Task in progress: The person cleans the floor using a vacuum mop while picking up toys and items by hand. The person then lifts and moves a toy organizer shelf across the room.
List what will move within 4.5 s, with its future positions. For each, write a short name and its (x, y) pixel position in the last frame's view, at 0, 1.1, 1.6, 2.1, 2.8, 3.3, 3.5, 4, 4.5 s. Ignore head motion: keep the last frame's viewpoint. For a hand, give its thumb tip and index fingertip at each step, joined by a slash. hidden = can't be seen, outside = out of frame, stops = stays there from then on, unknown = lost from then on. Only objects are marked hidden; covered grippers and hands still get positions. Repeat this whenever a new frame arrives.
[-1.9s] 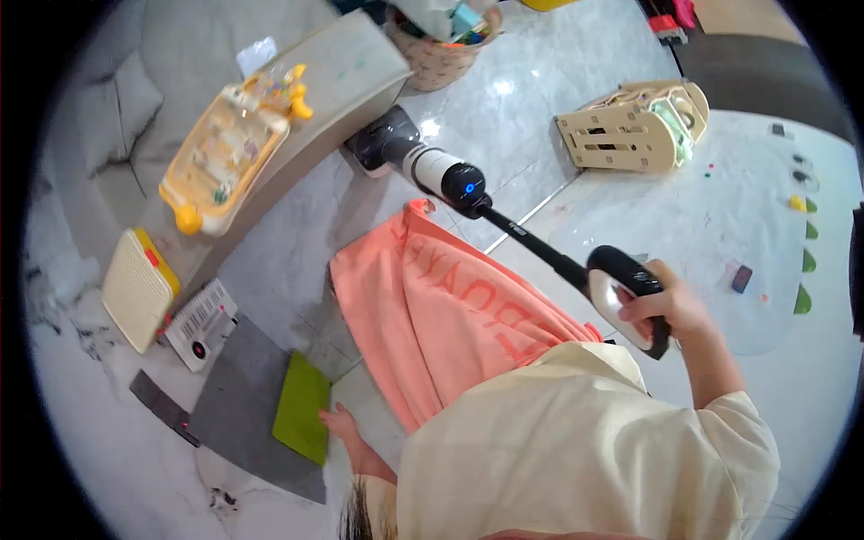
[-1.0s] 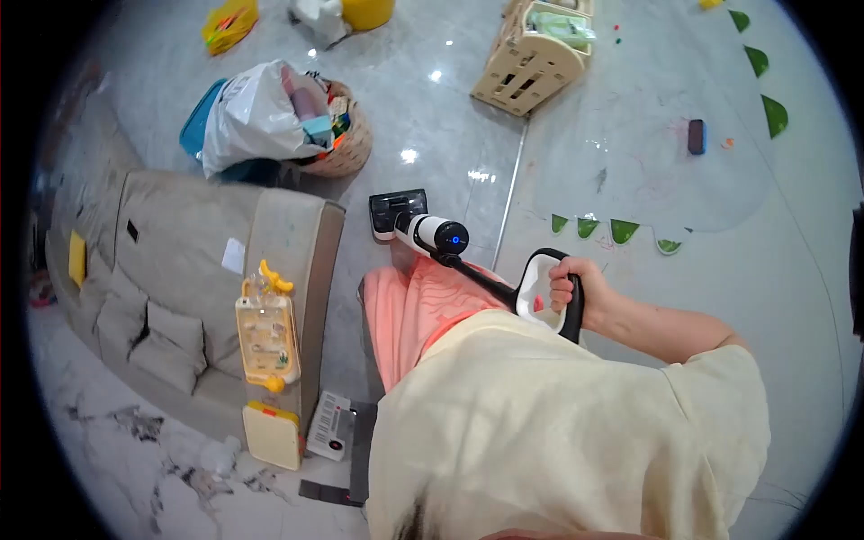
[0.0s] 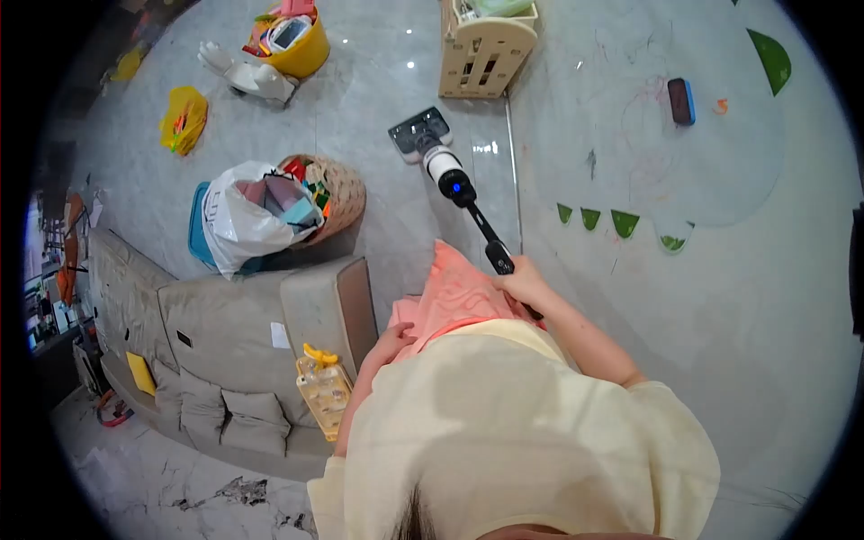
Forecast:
black and white vacuum mop: (451, 180) (408, 1) outside outside outside outside outside outside outside
beige toy organizer shelf with bins: (486, 38) (486, 38) (486, 38) (486, 38) (486, 38) (486, 38) outside outside (476, 15)
left hand: (416, 338)/(411, 323) (342, 107)/(347, 105) (358, 38)/(364, 39) outside outside outside outside outside outside
right hand: (497, 281)/(504, 280) (432, 68)/(431, 73) (397, 7)/(404, 8) outside outside (477, 7)/(483, 3) (479, 14)/(481, 14) (475, 26)/(475, 29) (476, 91)/(476, 93)

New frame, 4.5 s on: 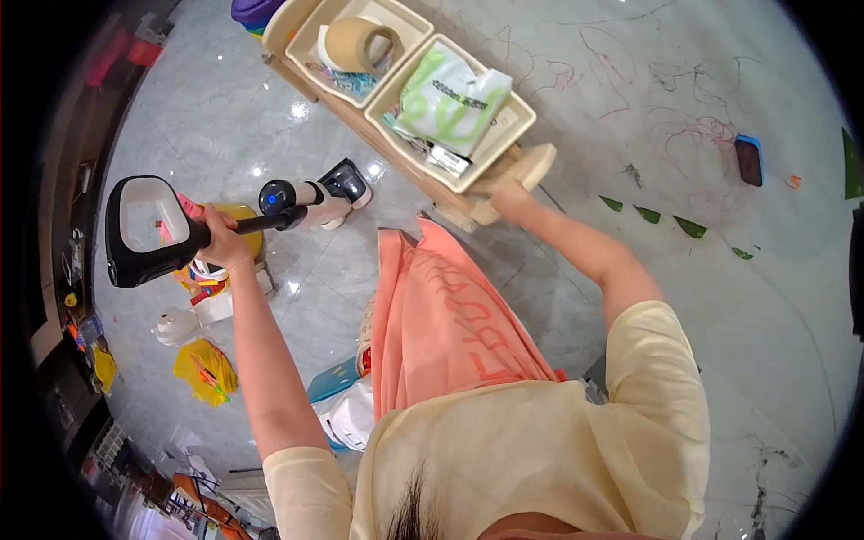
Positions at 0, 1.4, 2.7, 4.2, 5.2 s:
black and white vacuum mop: (286, 200) (171, 170) stops
beige toy organizer shelf with bins: (402, 97) (443, 171) (441, 181) (468, 178) (474, 177)
left hand: (209, 205)/(216, 219) (357, 97)/(322, 99) (360, 95)/(355, 86) (364, 78)/(368, 72) (339, 101)/(341, 92)
right hand: (504, 205)/(503, 206) (575, 264)/(579, 268) (579, 262)/(586, 269) (606, 274)/(613, 282) (627, 260)/(635, 265)

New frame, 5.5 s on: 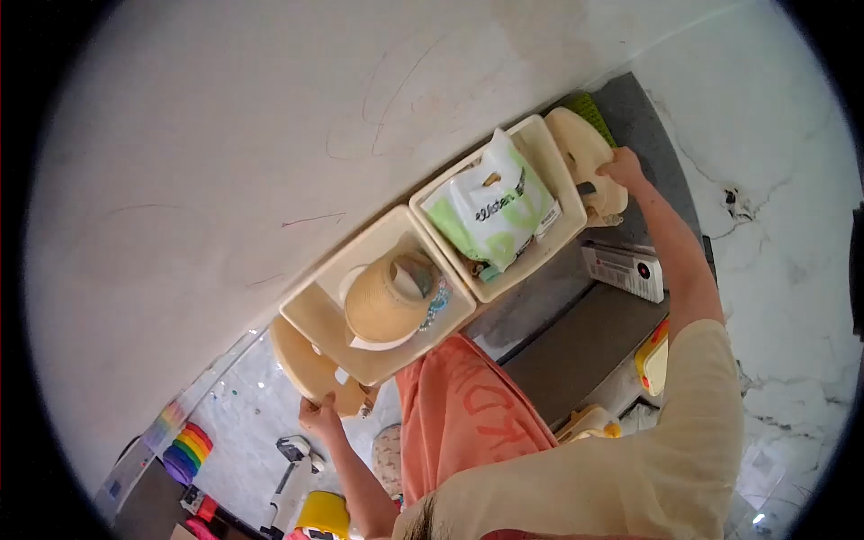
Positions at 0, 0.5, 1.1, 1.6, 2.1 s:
beige toy organizer shelf with bins: (443, 256) (446, 253) (443, 236) stops
left hand: (330, 394)/(320, 388) (333, 392)/(320, 388) (352, 428)/(323, 418) outside outside
right hand: (599, 172)/(604, 162) (596, 166)/(615, 144) (464, 438)/(475, 417) (453, 457)/(455, 450) (372, 487)/(378, 480)

